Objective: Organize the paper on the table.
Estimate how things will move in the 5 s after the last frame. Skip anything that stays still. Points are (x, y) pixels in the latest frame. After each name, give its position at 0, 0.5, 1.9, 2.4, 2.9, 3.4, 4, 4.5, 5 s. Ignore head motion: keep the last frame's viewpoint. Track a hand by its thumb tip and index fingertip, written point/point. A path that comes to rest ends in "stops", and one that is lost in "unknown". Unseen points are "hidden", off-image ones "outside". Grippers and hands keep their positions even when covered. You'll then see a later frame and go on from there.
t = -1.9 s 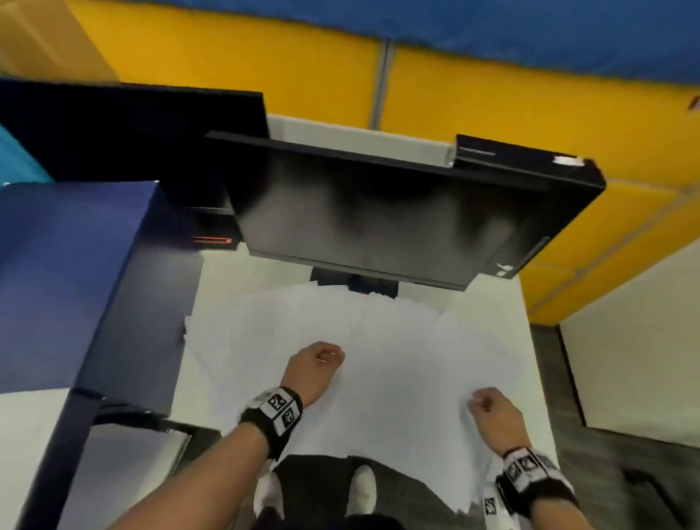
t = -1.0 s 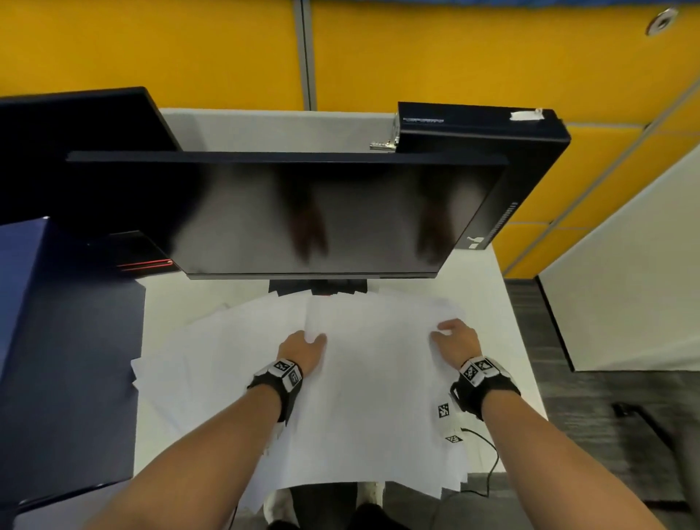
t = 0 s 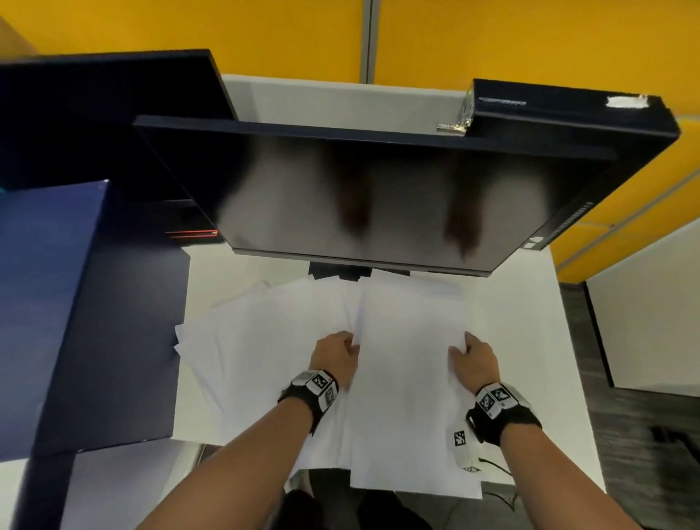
stack of white paper sheets: (372, 377) (358, 380) (349, 388) (347, 391) (344, 389) (350, 394) (346, 393) (336, 394) (338, 396)
left hand: (354, 347)/(354, 354) (280, 344)/(258, 347) (308, 332)/(298, 341) (267, 347)/(241, 346) (235, 350)/(215, 358) (298, 323)/(295, 325) (286, 371)/(276, 370) (253, 366)/(236, 365) (280, 322)/(279, 331)
right hand: (451, 348)/(459, 346) (452, 348)/(466, 341) (435, 353)/(452, 349) (427, 340)/(443, 331) (426, 338)/(439, 333) (404, 339)/(415, 327) (409, 393)/(415, 392) (413, 389)/(425, 411) (390, 331)/(396, 322)

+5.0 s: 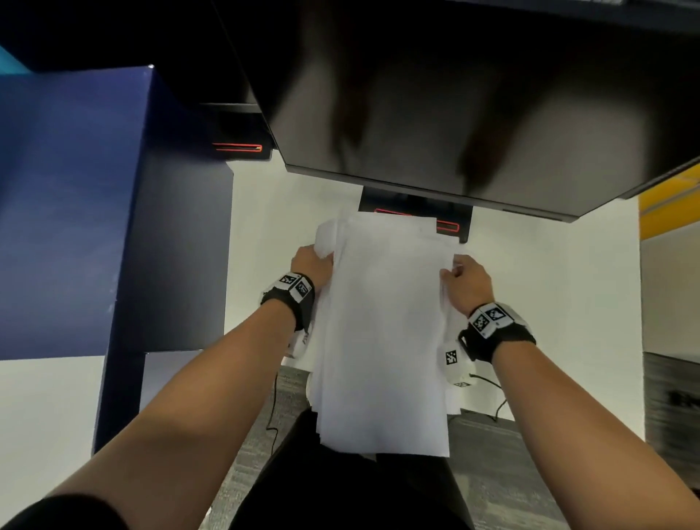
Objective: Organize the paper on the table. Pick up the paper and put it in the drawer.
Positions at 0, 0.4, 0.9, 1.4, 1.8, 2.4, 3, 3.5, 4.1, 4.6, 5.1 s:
stack of white paper sheets: (385, 330) (389, 326) (385, 324) (386, 313) (389, 320) (390, 318) (393, 326) (418, 281) (450, 256) (442, 262) (460, 263)
left hand: (331, 251)/(327, 260) (328, 247)/(334, 263) (328, 235)/(333, 255) (331, 266)/(329, 281) (322, 316)/(319, 326) (320, 331)/(322, 351) (382, 291)/(347, 288) (377, 281)/(364, 280) (397, 251)/(386, 239) (390, 243)/(377, 225) (420, 238)/(381, 201)
right hand: (445, 272)/(451, 263) (463, 273)/(459, 278) (464, 267)/(467, 266) (467, 292)/(471, 294) (458, 335)/(461, 333) (452, 360)/(448, 379) (419, 298)/(451, 295) (454, 300)/(464, 281) (483, 277)/(508, 257) (493, 268)/(507, 254) (508, 260)/(537, 235)

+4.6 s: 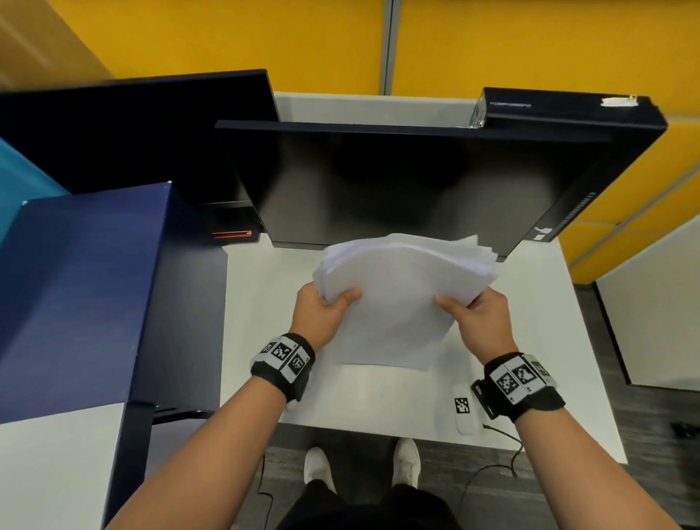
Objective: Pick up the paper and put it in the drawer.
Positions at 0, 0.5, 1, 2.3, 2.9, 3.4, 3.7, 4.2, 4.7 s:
stack of white paper sheets: (399, 297) (408, 293) (409, 291) (418, 290) (422, 297) (422, 296) (403, 270) (398, 280) (407, 322)
left hand: (357, 288)/(346, 275) (375, 277)/(344, 255) (349, 230)/(351, 249) (384, 294)/(373, 284) (385, 258)/(368, 250) (378, 230)/(379, 249) (389, 280)/(371, 252) (320, 272)/(317, 259) (354, 324)/(340, 312)
right hand: (438, 297)/(446, 285) (441, 285)/(462, 267) (471, 231)/(474, 243) (441, 297)/(455, 278) (475, 273)/(480, 262) (455, 291)/(468, 271) (417, 264)/(425, 265) (472, 303)/(475, 278) (457, 334)/(467, 330)

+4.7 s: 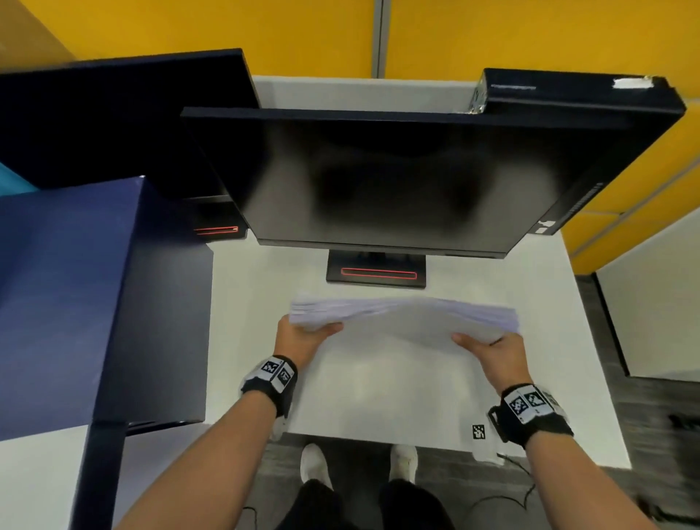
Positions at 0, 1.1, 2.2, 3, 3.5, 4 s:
stack of white paper sheets: (401, 325) (402, 289) (402, 295) (391, 279) (412, 284) (413, 293)
left hand: (344, 328)/(330, 315) (340, 284)/(321, 274) (335, 301)/(328, 290) (325, 258)/(309, 266) (343, 270)/(332, 251) (360, 317)/(356, 324)
right hand: (454, 338)/(465, 333) (463, 297)/(476, 287) (460, 309)/(473, 294) (469, 307)/(473, 298) (449, 294)/(454, 294) (441, 305)/(449, 297)

